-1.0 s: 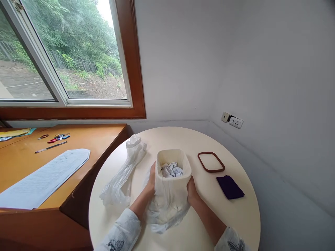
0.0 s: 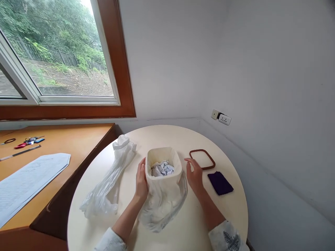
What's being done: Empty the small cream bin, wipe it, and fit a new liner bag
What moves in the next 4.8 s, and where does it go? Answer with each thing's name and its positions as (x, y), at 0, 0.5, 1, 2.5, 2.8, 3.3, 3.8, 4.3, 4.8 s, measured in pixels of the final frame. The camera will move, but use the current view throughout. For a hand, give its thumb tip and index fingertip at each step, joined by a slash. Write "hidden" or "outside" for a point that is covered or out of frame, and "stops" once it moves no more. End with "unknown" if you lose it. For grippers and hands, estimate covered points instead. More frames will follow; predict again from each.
small cream bin: (164, 176) (164, 175) (164, 176) (162, 165) (162, 166) (163, 176) (163, 176) (165, 175) (166, 176)
white liner bag with paper scraps: (164, 192) (164, 192) (164, 193) (155, 208) (156, 209) (161, 197) (162, 196) (163, 194) (166, 195)
brown bin rim ring: (202, 160) (202, 159) (200, 159) (163, 160) (164, 161) (166, 161) stops
left hand: (144, 164)/(148, 158) (142, 166)/(146, 158) (164, 181)/(149, 162) (157, 187)/(148, 164) (157, 185)/(149, 164) (157, 184)/(151, 164) (156, 180)/(153, 167) (156, 176)/(154, 168) (157, 176)/(153, 167)
right hand: (188, 164)/(184, 159) (198, 168)/(198, 163) (198, 169)/(195, 168) (151, 174)/(152, 176) (152, 175)/(152, 176) (176, 148)/(172, 144) (175, 150)/(171, 146) (176, 153)/(170, 148) (183, 155)/(175, 147)

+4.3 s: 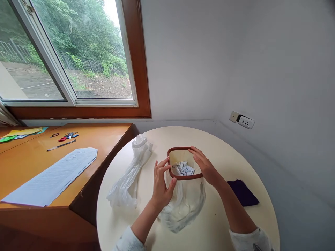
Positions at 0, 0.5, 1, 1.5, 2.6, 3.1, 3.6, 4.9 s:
small cream bin: (184, 176) (185, 177) (186, 177) (181, 175) (165, 145) stops
white liner bag with paper scraps: (183, 195) (186, 196) (185, 197) (181, 192) (166, 154) stops
brown bin rim ring: (185, 163) (186, 163) (186, 162) (181, 161) (165, 135) stops
purple cloth: (243, 192) (243, 192) (243, 192) (243, 192) (243, 192) (240, 192) (172, 181) (163, 177)
left hand: (174, 176)/(172, 167) (175, 176)/(172, 167) (169, 187)/(165, 181) (173, 187)/(168, 179) (161, 154)/(151, 147) (161, 173)/(161, 175) (156, 172)/(158, 173) unknown
right hand: (195, 155)/(188, 149) (202, 157)/(193, 148) (211, 178)/(206, 168) (193, 191)/(192, 179) (180, 157)/(178, 150) (239, 199)/(235, 186) (162, 193)/(167, 177) unknown

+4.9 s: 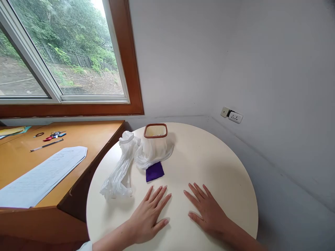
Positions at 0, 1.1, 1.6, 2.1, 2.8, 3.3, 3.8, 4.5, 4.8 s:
small cream bin: (156, 141) (156, 141) (156, 141) (156, 141) (156, 141) (156, 141) (156, 141) (162, 141) (167, 145)
white liner bag with paper scraps: (155, 150) (155, 150) (155, 150) (155, 150) (155, 150) (155, 150) (155, 150) (157, 152) (161, 157)
brown bin rim ring: (155, 130) (155, 130) (155, 130) (155, 130) (155, 130) (155, 130) (155, 130) (162, 132) (168, 136)
purple cloth: (154, 172) (154, 172) (154, 172) (154, 172) (154, 172) (154, 172) (154, 172) (150, 176) (146, 178)

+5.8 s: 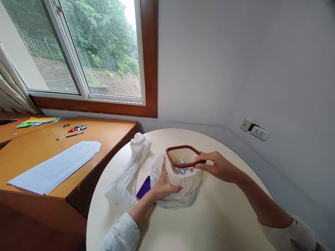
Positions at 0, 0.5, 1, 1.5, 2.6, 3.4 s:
small cream bin: (183, 174) (186, 175) (186, 174) (186, 174) (192, 181) (192, 181)
white liner bag with paper scraps: (179, 190) (182, 190) (182, 189) (181, 188) (181, 189) (194, 173)
brown bin rim ring: (185, 157) (189, 159) (201, 142) (240, 185) (247, 201) (247, 201)
left hand: (182, 188)/(165, 155) (183, 191)/(166, 157) (183, 191)/(166, 158) (184, 190)/(166, 157) (168, 161)/(166, 161) (152, 152)/(157, 146)
right hand: (196, 166)/(193, 168) (202, 165)/(199, 170) (214, 153)/(209, 154) (247, 198)/(242, 196) (204, 177)/(203, 180) (261, 167)/(254, 170)

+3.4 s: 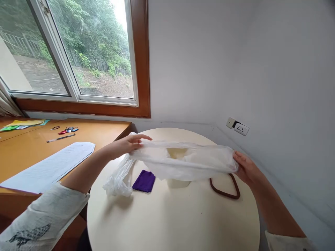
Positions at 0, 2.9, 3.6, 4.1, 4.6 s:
white liner bag with paper scraps: (181, 162) (185, 156) (162, 194) (153, 204) (160, 201)
left hand: (145, 145)/(149, 141) (195, 162)/(195, 169) (179, 177)/(171, 177) (172, 192)/(166, 193) (163, 197)/(172, 193)

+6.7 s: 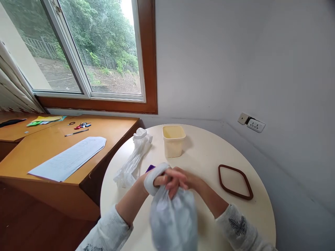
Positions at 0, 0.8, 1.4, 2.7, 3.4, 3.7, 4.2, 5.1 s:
white liner bag with paper scraps: (173, 213) (179, 179) (176, 159) (177, 182) (182, 187) (177, 183) (174, 174) (177, 174)
left hand: (170, 179)/(189, 182) (184, 174)/(182, 169) (177, 170)/(174, 165) (179, 171)/(172, 182) (178, 172)/(175, 182) (176, 167)/(171, 175) (169, 164)/(173, 168) (178, 175)/(169, 151)
right hand: (166, 187)/(163, 185) (190, 163)/(181, 161) (170, 175)/(170, 166) (183, 163)/(176, 162) (182, 164)/(180, 169) (182, 164)/(179, 163) (181, 167)/(179, 165) (174, 159)/(172, 158)

